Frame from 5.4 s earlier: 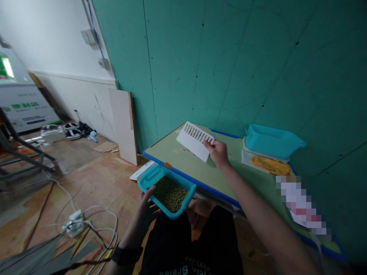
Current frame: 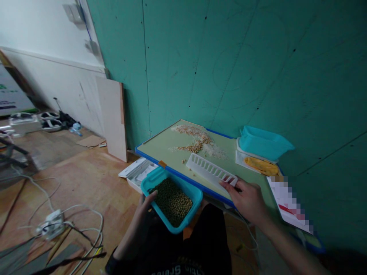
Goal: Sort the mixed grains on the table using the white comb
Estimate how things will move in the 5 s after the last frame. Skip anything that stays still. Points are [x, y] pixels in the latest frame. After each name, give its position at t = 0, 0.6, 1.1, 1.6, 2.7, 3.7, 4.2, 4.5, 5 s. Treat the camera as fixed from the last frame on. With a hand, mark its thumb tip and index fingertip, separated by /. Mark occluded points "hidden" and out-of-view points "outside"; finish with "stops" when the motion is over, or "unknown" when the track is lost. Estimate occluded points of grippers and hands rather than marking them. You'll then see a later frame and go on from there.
white slotted plastic comb: [211, 171] [210, 161] [201, 165] [193, 145] [186, 140] [183, 143] [180, 143] [177, 147] [173, 161]
turquoise container of beans: [171, 199] [169, 198] [166, 195] stops
left hand: [158, 190]/[156, 189] [156, 191]/[153, 186] [152, 190]/[152, 185] [152, 189]/[151, 185] [151, 188]/[149, 188] stops
right hand: [222, 182]/[221, 185] [221, 168]/[221, 173] [212, 172]/[211, 173] [200, 152]/[201, 155] [193, 145]/[195, 148] [190, 148]/[191, 149] [188, 148]/[188, 149] [185, 152]/[185, 151] [184, 168]/[184, 171]

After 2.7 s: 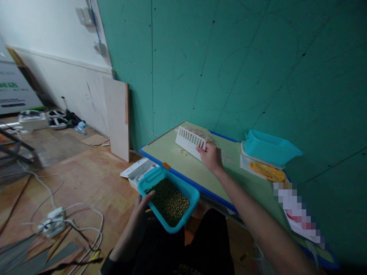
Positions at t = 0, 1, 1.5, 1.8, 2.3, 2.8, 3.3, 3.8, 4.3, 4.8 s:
white slotted plastic comb: [190, 142] [187, 145] [185, 145] [181, 149] [178, 164] [190, 140] [188, 140] [184, 142] [179, 145] [177, 147]
right hand: [198, 148]/[199, 151] [194, 151]/[195, 152] [193, 151]/[193, 152] [190, 155]/[189, 154] [189, 172]/[189, 174] [197, 143]/[198, 145] [195, 145]/[197, 147] [191, 147]/[192, 147] [187, 150]/[188, 149] [185, 151]/[186, 151]

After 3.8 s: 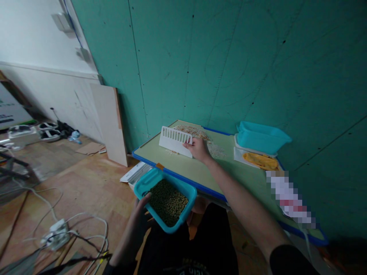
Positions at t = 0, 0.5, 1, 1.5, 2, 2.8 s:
white slotted plastic comb: [176, 141] [172, 144] [169, 147] [167, 150] [181, 152] [193, 164]
right hand: [183, 145]/[185, 145] [179, 148]/[180, 147] [177, 150]/[179, 149] [176, 153]/[177, 152] [191, 154]/[190, 152] [201, 174]/[203, 180]

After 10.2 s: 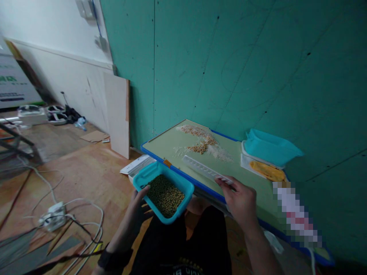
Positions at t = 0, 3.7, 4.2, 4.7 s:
white slotted plastic comb: [207, 170] [193, 149] [205, 153] [223, 162]
right hand: [218, 180]/[216, 181] [202, 152]/[203, 150] [214, 157]/[215, 154] [232, 167]/[232, 166]

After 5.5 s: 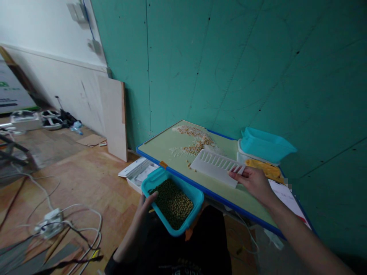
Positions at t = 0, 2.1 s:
white slotted plastic comb: [217, 167] [158, 160]
right hand: [228, 173]/[228, 173] [172, 168]/[169, 169]

